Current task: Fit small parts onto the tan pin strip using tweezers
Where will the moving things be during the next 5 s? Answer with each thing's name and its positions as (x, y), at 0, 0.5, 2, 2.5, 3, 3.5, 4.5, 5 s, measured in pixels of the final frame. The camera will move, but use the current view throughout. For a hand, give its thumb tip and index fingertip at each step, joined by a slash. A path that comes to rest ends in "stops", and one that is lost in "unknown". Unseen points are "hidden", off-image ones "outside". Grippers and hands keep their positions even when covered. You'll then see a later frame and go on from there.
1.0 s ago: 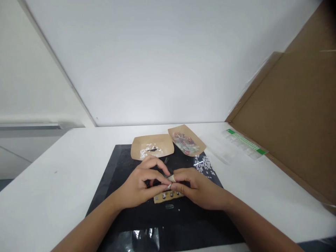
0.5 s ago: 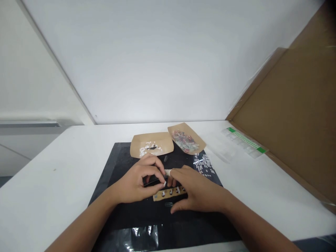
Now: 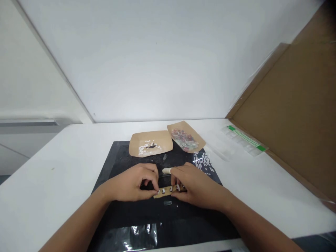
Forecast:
small white-tipped part: (163, 190) (163, 190) (163, 190) (163, 190) (163, 190) (163, 188) (163, 185) (165, 180)
left hand: (154, 194)/(159, 195) (148, 196)/(154, 196) (153, 192)/(157, 193) (155, 186)/(155, 187) (154, 164)/(154, 174) (153, 165)/(156, 166) (154, 165)/(154, 168) (160, 178)/(166, 174)
right hand: (175, 194)/(176, 188) (175, 194)/(177, 187) (175, 194)/(177, 188) (176, 195)/(176, 188) (167, 197)/(169, 184) (163, 192)/(166, 188) (168, 185)/(164, 183) (168, 182)/(175, 173)

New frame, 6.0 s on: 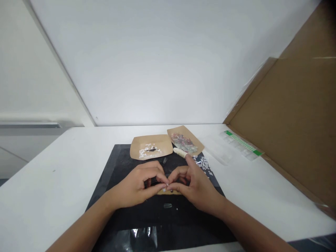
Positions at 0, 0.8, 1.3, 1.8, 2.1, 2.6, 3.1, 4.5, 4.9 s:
left hand: (166, 185)/(169, 187) (165, 188)/(166, 188) (165, 190)/(166, 191) (167, 186)/(167, 189) (167, 184)/(168, 187) (165, 185)/(169, 186) (163, 187)/(168, 188) (162, 179)/(168, 178) (163, 184)/(166, 183)

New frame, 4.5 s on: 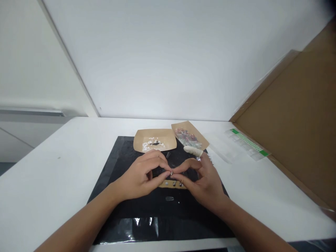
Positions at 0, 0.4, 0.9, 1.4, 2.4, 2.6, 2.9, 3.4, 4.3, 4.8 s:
small white-tipped part: (171, 173) (171, 175) (171, 178) (172, 176) (173, 175) (172, 171) (170, 176) (166, 182) stops
left hand: (167, 173)/(173, 172) (168, 178)/(171, 177) (168, 178)/(169, 180) (167, 177)/(170, 178) (167, 175)/(175, 174) (165, 169)/(174, 169) (161, 164)/(169, 163) (150, 158)/(164, 147) (162, 160)/(167, 155) (153, 151)/(164, 146)
right hand: (173, 174)/(182, 167) (173, 175)/(182, 170) (174, 177)/(180, 172) (175, 175)/(179, 173) (175, 176)/(182, 169) (174, 175)/(184, 160) (170, 178)/(177, 172) (168, 184)/(171, 180) (184, 157)/(185, 163) (191, 152)/(180, 153)

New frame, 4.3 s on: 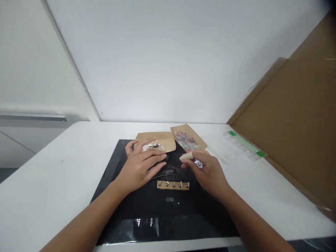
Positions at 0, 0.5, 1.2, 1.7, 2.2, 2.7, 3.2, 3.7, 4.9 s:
left hand: (161, 162)/(167, 156) (153, 153)/(163, 147) (174, 179)/(180, 168) (173, 176)/(181, 166) (171, 174)/(181, 164) (173, 180)/(182, 173) (171, 176)/(177, 169) (167, 179)/(172, 174) (163, 166)/(167, 164)
right hand: (183, 158)/(184, 164) (188, 153)/(178, 154) (203, 165)/(163, 175) (211, 159)/(167, 173) (219, 162)/(170, 169) (208, 171)/(164, 175) (209, 179)/(172, 170) (199, 184)/(166, 172) (189, 175)/(181, 164)

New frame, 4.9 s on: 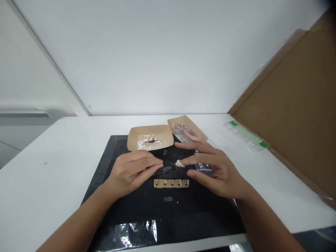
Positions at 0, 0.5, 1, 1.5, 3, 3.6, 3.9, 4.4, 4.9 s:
left hand: (158, 166)/(163, 164) (164, 172)/(168, 167) (156, 163)/(164, 155) (143, 155)/(159, 141) (190, 208)/(195, 166) (137, 150)/(149, 131) (144, 155)/(155, 140) (147, 154)/(151, 135) (149, 159)/(155, 144)
right hand: (189, 176)/(179, 164) (181, 194)/(168, 168) (189, 161)/(192, 168) (186, 155)/(180, 152) (200, 143)/(156, 158) (258, 127)/(214, 111) (194, 142)/(206, 117) (198, 137)/(215, 116) (194, 140)/(195, 123)

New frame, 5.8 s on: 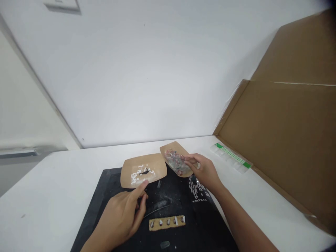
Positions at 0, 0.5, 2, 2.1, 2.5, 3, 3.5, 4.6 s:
metal tweezers: (150, 213) (150, 213) (150, 213) (150, 213) (150, 213) (150, 213) (153, 213) (158, 218)
left hand: (141, 198)/(147, 181) (140, 194)/(147, 182) (149, 212)/(151, 211) (148, 213)/(151, 210) (149, 213)/(149, 209) (148, 214)/(150, 208) (147, 209)/(147, 206) (153, 203)/(158, 211)
right hand: (187, 161)/(184, 158) (184, 168)/(182, 163) (180, 177)/(183, 178) (180, 177)/(183, 177) (180, 177)/(179, 172) (179, 179)/(181, 179) (178, 180)/(178, 177) (171, 188)/(171, 191)

